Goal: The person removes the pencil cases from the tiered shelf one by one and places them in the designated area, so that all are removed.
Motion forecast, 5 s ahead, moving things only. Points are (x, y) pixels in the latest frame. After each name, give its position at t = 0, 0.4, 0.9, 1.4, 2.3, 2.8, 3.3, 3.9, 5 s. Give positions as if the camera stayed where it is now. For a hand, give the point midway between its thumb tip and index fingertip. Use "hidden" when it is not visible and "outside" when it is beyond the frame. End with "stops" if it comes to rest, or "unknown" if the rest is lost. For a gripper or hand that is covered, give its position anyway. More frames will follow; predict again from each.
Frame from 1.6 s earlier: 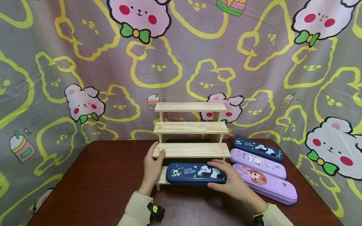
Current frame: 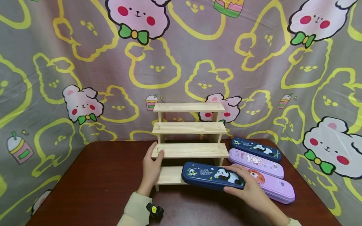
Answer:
dark blue panda pencil case: (213, 176) (222, 178) (236, 181) (249, 187) (266, 195) (270, 199) (267, 203) stops
right hand: (224, 178) (233, 179) (247, 183) (261, 189) (279, 198) (284, 203) (280, 206) (283, 207) (262, 181)

